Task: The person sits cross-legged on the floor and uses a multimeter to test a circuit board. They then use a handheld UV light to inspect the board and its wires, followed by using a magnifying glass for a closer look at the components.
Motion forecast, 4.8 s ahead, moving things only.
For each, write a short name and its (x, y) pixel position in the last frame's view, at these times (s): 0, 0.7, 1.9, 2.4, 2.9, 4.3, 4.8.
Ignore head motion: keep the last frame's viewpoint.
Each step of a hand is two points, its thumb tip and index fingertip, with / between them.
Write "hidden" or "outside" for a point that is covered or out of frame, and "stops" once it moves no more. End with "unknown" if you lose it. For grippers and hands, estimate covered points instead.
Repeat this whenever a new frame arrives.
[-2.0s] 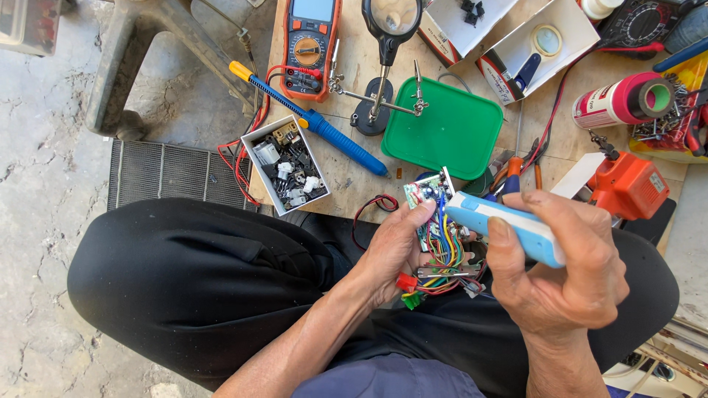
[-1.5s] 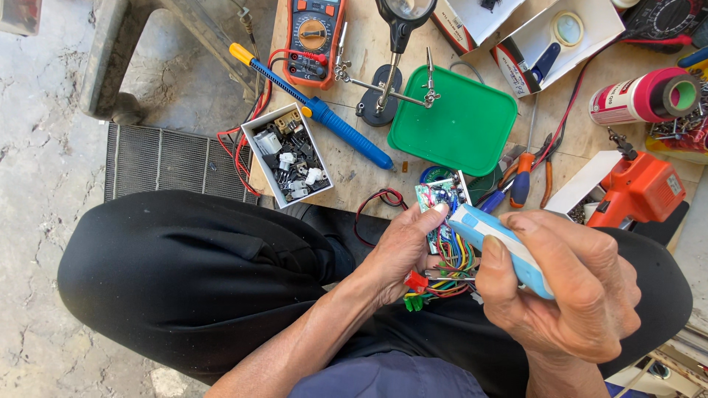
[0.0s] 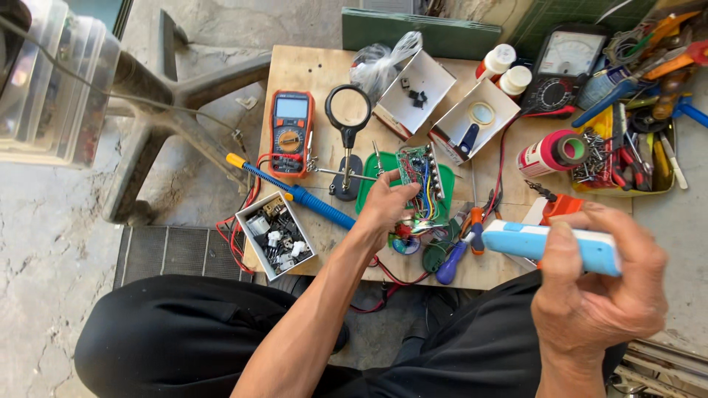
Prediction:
circuit board with colorful wires: (420, 182) (430, 185) (422, 184) (421, 187) (422, 186) (433, 234) (451, 165)
light blue and white handheld UV light: (550, 245) (560, 251) (543, 241) (500, 222) (496, 215) (517, 234) (557, 229)
left hand: (419, 183)/(402, 173) (416, 185)/(409, 176) (406, 185)/(404, 181) (407, 186)/(405, 183) (408, 185)/(407, 183) (415, 232)/(417, 229) (436, 164)/(437, 159)
right hand: (567, 224)/(596, 213) (568, 229)/(592, 221) (542, 235)/(580, 222) (485, 221)/(520, 204) (485, 215)/(517, 197) (518, 232)/(555, 216) (563, 228)/(598, 215)

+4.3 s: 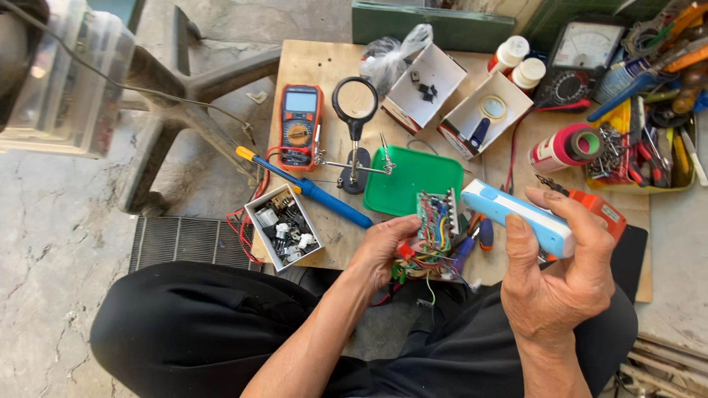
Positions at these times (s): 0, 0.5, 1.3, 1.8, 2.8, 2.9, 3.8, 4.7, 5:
circuit board with colorful wires: (437, 224) (458, 156) (438, 155) (431, 154) (437, 155) stops
light blue and white handheld UV light: (517, 218) (558, 214) (596, 215) (580, 216) (521, 200) (515, 196) outside outside outside
left hand: (420, 222)/(421, 220) (442, 154)/(443, 150) (415, 154)/(426, 145) (402, 153)/(411, 154) (267, 200)/(260, 170) (260, 194)/(270, 186) (528, 167)/(521, 195) (516, 180)/(498, 191) (480, 110)/(480, 109)
right hand: (518, 216)/(556, 199) (564, 212)/(601, 200) (601, 214)/(636, 200) (585, 215)/(615, 200) (517, 190)/(548, 181) (512, 185)/(542, 176) outside outside outside

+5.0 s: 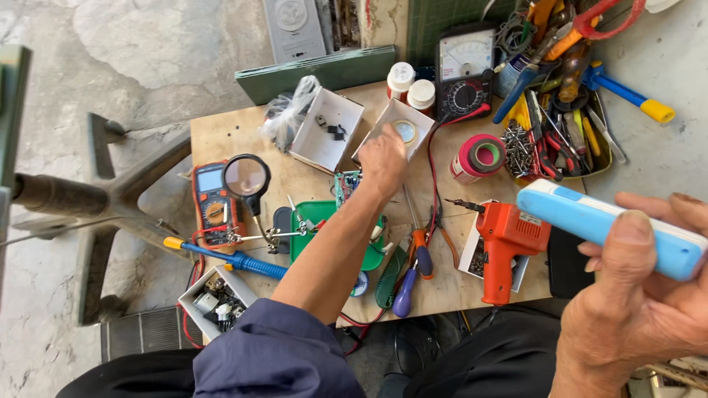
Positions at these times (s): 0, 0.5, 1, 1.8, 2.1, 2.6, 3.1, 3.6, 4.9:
light blue and white handheld UV light: (611, 228) (577, 223) (455, 214) (343, 233) (347, 226) (345, 224) (348, 221) (355, 221) (358, 219)
gold-rimmed magnifying glass with dark blue handle: (403, 134) (396, 110) (299, 198) (306, 206) (315, 204) (323, 195) stops
left hand: (390, 142)/(391, 140) (397, 135)/(376, 137) (296, 224)/(290, 218) (303, 228)/(291, 214) (307, 225)/(297, 206) (312, 214)/(306, 197) stops
right hand: (642, 210)/(662, 198) (604, 207)/(628, 193) (457, 205)/(482, 190) (336, 235)/(344, 218) (341, 228)/(350, 211) (341, 227)/(351, 208) (345, 223)/(355, 207) (353, 224)/(364, 210) (357, 221)/(366, 211)

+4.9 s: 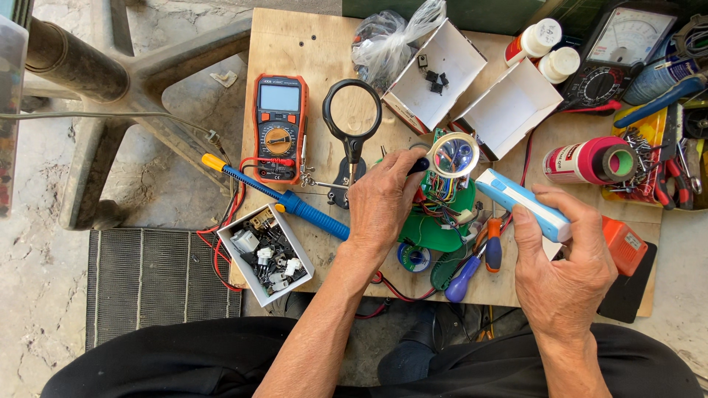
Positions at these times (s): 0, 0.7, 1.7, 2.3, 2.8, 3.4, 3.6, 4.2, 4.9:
light blue and white handheld UV light: (523, 205) (522, 213) (469, 226) (462, 220) (502, 207) (534, 162) stops
right hand: (520, 207)/(542, 199) (519, 219)/(540, 209) (461, 244)/(474, 225) (450, 240)/(466, 222) (494, 223)/(517, 211) (559, 151)/(568, 154) (555, 151)/(566, 152) (553, 152)/(562, 154) (548, 152)/(556, 155)

